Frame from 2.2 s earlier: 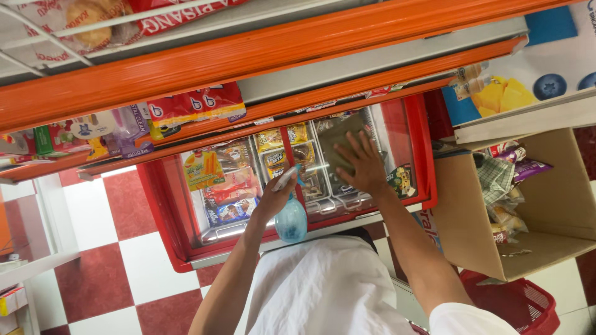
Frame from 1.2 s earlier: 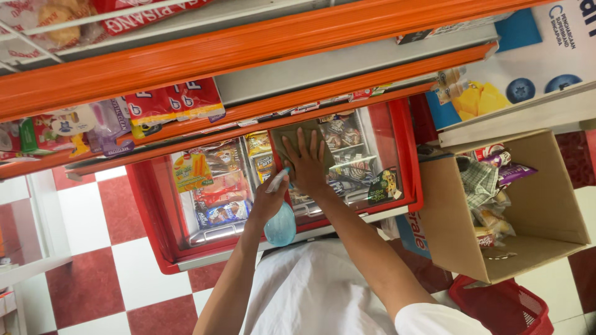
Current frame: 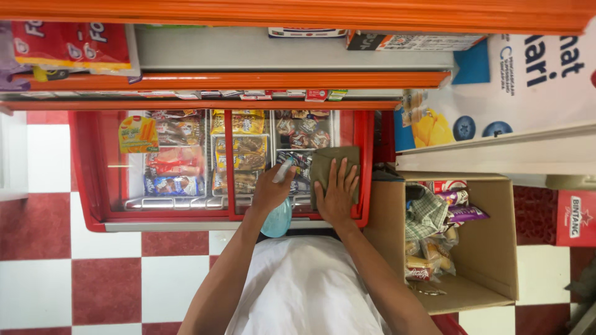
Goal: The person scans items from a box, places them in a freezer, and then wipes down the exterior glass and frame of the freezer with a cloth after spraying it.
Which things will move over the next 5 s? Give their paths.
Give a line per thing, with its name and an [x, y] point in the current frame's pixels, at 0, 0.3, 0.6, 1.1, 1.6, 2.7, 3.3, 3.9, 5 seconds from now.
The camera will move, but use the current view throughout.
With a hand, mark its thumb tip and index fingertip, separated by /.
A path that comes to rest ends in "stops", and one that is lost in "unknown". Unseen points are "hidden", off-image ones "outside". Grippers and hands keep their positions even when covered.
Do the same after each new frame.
blue spray bottle: [277, 212] [260, 210] [243, 208] [241, 209] [236, 207] [212, 194] [250, 198] [274, 205] [259, 213]
folded olive green cloth: [335, 173] [315, 136] [278, 182] [249, 138] [261, 129] [265, 184] [314, 172] [344, 154] [338, 157]
left hand: [295, 169]/[290, 168] [253, 174]/[244, 164] [232, 172]/[226, 158] [224, 174]/[223, 165] [220, 174]/[221, 166] [231, 163]/[236, 157] [283, 172]/[281, 170] [307, 177]/[304, 176] [300, 190]/[294, 188]
right hand: [316, 184]/[335, 161] [294, 144]/[303, 120] [276, 197]/[265, 179] [240, 152]/[233, 131] [247, 136]/[240, 116] [258, 205]/[251, 186] [298, 187]/[298, 169] [328, 161]/[336, 143] [325, 164]/[339, 148]

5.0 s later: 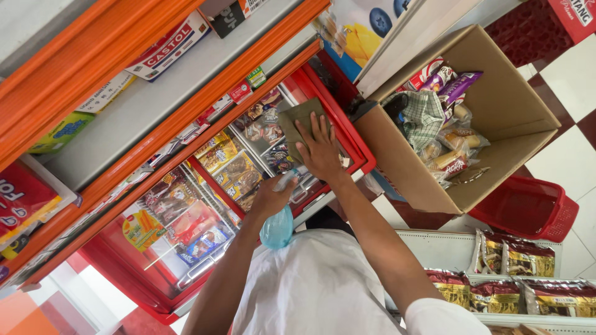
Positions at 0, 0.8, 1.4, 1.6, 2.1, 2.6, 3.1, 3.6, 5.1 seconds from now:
blue spray bottle: [277, 222] [257, 239] [227, 247] [227, 254] [217, 249] [219, 253] [220, 252] [213, 254] [229, 262]
folded olive green cloth: [305, 128] [333, 157] [258, 205] [301, 172] [245, 197] [253, 207] [287, 158] [222, 165] [274, 204]
left hand: [296, 180]/[292, 181] [279, 194]/[275, 203] [229, 207]/[227, 198] [228, 207]/[210, 190] [214, 205]/[202, 184] [218, 208]/[210, 186] [224, 207]/[212, 187] [206, 215]/[195, 198] [249, 219]/[239, 197]
right hand: [298, 143]/[300, 121] [337, 161]/[345, 144] [261, 226]/[253, 206] [290, 184]/[297, 164] [237, 219]/[233, 197] [243, 228]/[234, 209] [269, 167]/[275, 148] [208, 175]/[200, 158] [266, 226]/[261, 207]

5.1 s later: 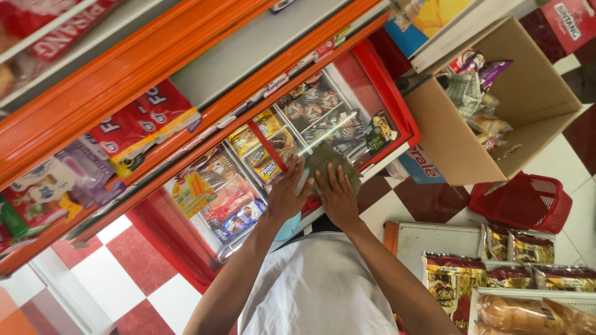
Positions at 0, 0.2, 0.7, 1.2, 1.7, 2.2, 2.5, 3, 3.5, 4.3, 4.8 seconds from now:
blue spray bottle: [291, 221] [301, 216] [330, 199] [354, 177] [360, 149] [364, 140] [367, 148] [373, 172] [342, 203] [312, 232] [333, 219]
folded olive green cloth: [330, 169] [349, 157] [374, 148] [399, 55] [390, 73] [387, 61] [392, 70] [415, 116] [385, 161] [374, 168] [370, 169]
left hand: [312, 179]/[302, 158] [327, 178]/[318, 157] [356, 161]/[347, 145] [371, 136]/[361, 120] [377, 108]/[366, 97] [383, 96]/[375, 93] [386, 104]/[377, 103] [402, 133]/[393, 130] [376, 163]/[366, 158] [345, 195]/[338, 191] [366, 182]/[358, 182]
right hand: [320, 192]/[317, 172] [347, 177]/[347, 160] [366, 167]/[367, 152] [400, 74]/[402, 59] [390, 87]/[395, 69] [386, 75]/[389, 56] [390, 81]/[396, 59] [406, 128]/[419, 110] [374, 175]/[382, 157] [366, 181]/[375, 166] [358, 181]/[364, 168]

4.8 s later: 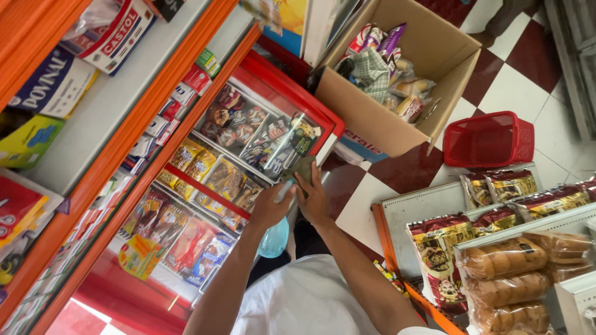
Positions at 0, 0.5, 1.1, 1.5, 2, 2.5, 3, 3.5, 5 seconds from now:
blue spray bottle: [275, 234] [287, 211] [281, 220] [269, 228] [278, 227] [263, 239] [245, 267] [241, 270] [204, 292]
folded olive green cloth: [302, 172] [331, 130] [328, 140] [305, 185] [330, 190] [307, 163] [276, 210] [268, 223] [243, 216]
left hand: [295, 188]/[291, 189] [307, 168]/[301, 170] [301, 176]/[298, 173] [292, 185]/[291, 183] [308, 183]/[301, 182] [285, 196]/[281, 192] [259, 224]/[260, 219] [242, 227]/[247, 227] [174, 251]/[183, 253]
right hand: [295, 187]/[296, 173] [325, 139]/[331, 129] [319, 149]/[329, 134] [290, 199]/[296, 183] [342, 181]/[338, 175] [302, 172]/[306, 159] [271, 228]/[266, 213] [259, 236]/[257, 221] [243, 210]/[240, 208]

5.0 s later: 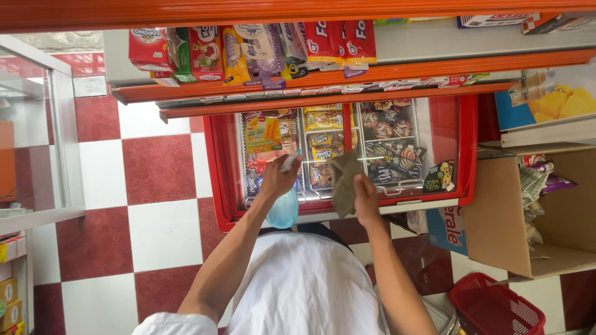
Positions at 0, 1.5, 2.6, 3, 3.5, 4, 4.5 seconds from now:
blue spray bottle: [283, 204] [241, 186] [246, 199] [242, 201] [241, 202] [228, 204] [206, 207]
folded olive green cloth: [346, 182] [295, 149] [322, 148] [285, 147] [315, 125] [307, 137] [259, 164]
left hand: [299, 157]/[293, 163] [249, 169]/[252, 153] [265, 167]/[263, 156] [260, 168]/[254, 146] [260, 167]/[250, 143] [234, 171]/[235, 158] [226, 170]/[228, 171]
right hand: [354, 179]/[347, 175] [273, 162]/[287, 138] [307, 152]/[324, 134] [272, 163]/[274, 141] [300, 123]/[313, 107] [286, 146]/[290, 125] [253, 188]/[247, 166]

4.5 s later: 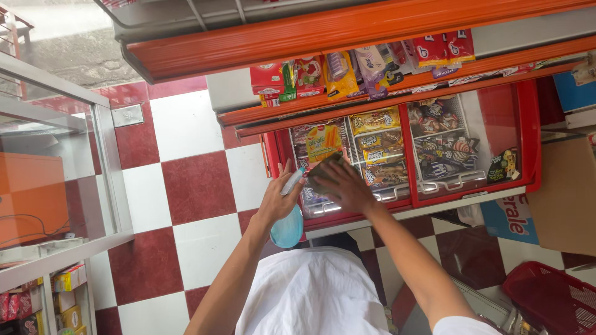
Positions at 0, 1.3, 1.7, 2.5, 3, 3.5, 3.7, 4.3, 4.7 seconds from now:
blue spray bottle: [287, 220] [278, 209] [274, 211] [268, 200] [270, 196] [294, 203] [304, 205] [328, 217] [337, 226]
folded olive green cloth: [328, 173] [313, 173] [304, 143] [311, 152] [312, 159] [343, 166] [388, 167] [416, 189] [418, 188]
left hand: [303, 182]/[302, 183] [287, 166]/[289, 171] [285, 168]/[285, 173] [282, 160]/[281, 165] [287, 154]/[283, 163] [326, 163]/[322, 167] [339, 168]/[334, 168] [362, 182]/[355, 184] [357, 181]/[350, 186]
right hand: [323, 197]/[316, 176] [312, 197]/[303, 177] [293, 155]/[298, 133] [306, 179]/[299, 158] [308, 178]/[303, 158] [337, 183]/[336, 164] [373, 175]/[381, 159] [430, 189]/[418, 185] [433, 185]/[419, 186]

